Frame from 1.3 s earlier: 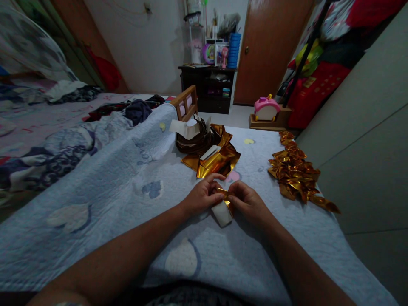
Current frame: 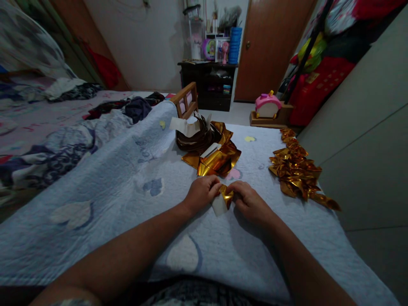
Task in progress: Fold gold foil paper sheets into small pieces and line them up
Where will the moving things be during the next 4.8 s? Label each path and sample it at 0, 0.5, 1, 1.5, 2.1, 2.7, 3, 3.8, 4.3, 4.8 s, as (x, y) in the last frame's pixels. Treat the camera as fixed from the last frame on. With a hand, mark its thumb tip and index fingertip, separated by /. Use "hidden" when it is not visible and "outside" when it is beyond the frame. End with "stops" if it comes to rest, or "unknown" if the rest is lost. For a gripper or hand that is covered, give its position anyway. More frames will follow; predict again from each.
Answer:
left hand: (221, 184)/(219, 190) (221, 189)/(221, 191) (216, 199)/(222, 200) (214, 208)/(222, 202) (221, 205)/(219, 207) (222, 206)/(223, 207) (222, 208)/(222, 208) (220, 205)/(216, 206) stops
right hand: (238, 199)/(227, 195) (229, 199)/(225, 203) (224, 217)/(222, 210) (223, 210)/(220, 209) (228, 205)/(227, 206) (232, 203)/(230, 206) (229, 210)/(226, 211) (228, 205)/(226, 204) (226, 206)/(225, 204) (230, 200)/(227, 201)

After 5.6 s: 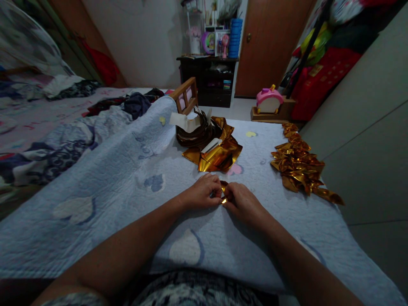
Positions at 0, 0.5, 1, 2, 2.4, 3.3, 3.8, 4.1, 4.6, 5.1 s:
small folded gold foil paper: (224, 191) (224, 192) (223, 190) (224, 192) (224, 187) (226, 183) stops
left hand: (220, 200)/(216, 200) (221, 199)/(219, 198) (220, 197)/(220, 196) (217, 197)/(219, 195) (217, 199)/(217, 193) (219, 188)/(220, 189) (221, 192)/(224, 192) (222, 190)/(223, 192) (221, 185)/(221, 187) (221, 186)/(220, 188)
right hand: (226, 201)/(227, 199) (226, 200)/(225, 198) (221, 198)/(223, 195) (228, 205)/(228, 199) (235, 198)/(233, 195) (236, 194)/(229, 191) (236, 192)/(229, 193) (237, 191)/(230, 192) (237, 190)/(232, 192) (236, 187)/(235, 190)

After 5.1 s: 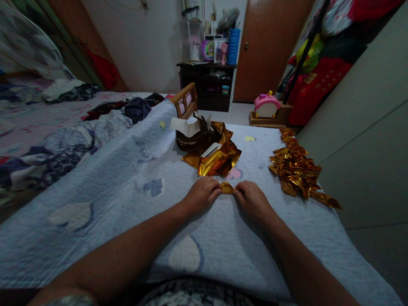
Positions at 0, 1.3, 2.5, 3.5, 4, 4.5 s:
left hand: (220, 190)/(219, 192) (218, 187)/(215, 191) (219, 190)/(227, 186) (220, 203)/(226, 193) stops
right hand: (235, 191)/(234, 195) (233, 189)/(238, 194) (232, 188)/(238, 194) (234, 188)/(240, 189) (242, 184)/(240, 181) (227, 185)/(232, 177)

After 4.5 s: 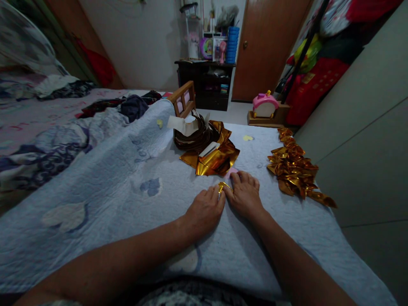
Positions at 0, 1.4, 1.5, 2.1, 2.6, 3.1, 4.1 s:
left hand: (218, 203)/(224, 192) (212, 192)/(212, 193) (212, 192)/(211, 192) (212, 190)/(216, 190) (213, 192)/(215, 194) (213, 189)/(214, 192) (215, 187)/(212, 188)
right hand: (224, 185)/(230, 176) (226, 186)/(227, 185) (227, 185)/(228, 186) (228, 184)/(227, 184) (225, 186)/(223, 187) stops

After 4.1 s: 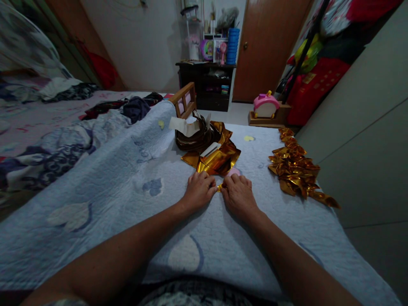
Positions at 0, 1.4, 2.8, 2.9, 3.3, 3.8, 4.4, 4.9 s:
small folded gold foil paper: (220, 188) (226, 189) (227, 187) (229, 188) (228, 190) (229, 196) (230, 189) (229, 190)
left hand: (217, 187)/(214, 188) (215, 198)/(218, 197) (225, 189)/(227, 187) (225, 188)/(226, 189) (223, 190)/(228, 184) (226, 200)/(227, 194) (220, 189)/(223, 186) (221, 191)/(223, 189)
right hand: (222, 188)/(224, 186) (239, 190)/(236, 177) (237, 190)/(234, 190) (237, 189)/(235, 190) (237, 190)/(236, 193) (235, 189)/(233, 192) (235, 194)/(232, 189) (236, 194)/(231, 190)

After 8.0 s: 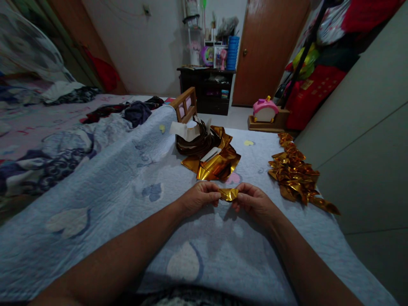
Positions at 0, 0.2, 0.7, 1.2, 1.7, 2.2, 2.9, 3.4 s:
small folded gold foil paper: (228, 194) (229, 195) (229, 195) (230, 194) (231, 193) (259, 173) (320, 179) (320, 179)
left hand: (223, 196)/(220, 196) (223, 197)/(221, 197) (223, 197)/(221, 196) (223, 197)/(222, 197) (220, 195)/(226, 197) (217, 195)/(225, 186) (219, 198)/(224, 195) (219, 195)/(224, 195)
right hand: (237, 196)/(237, 194) (236, 195)/(237, 195) (236, 196)/(237, 195) (238, 190)/(238, 186) (235, 190)/(240, 193) (266, 175)/(270, 176) (278, 171)/(282, 171) (239, 187)/(233, 182)

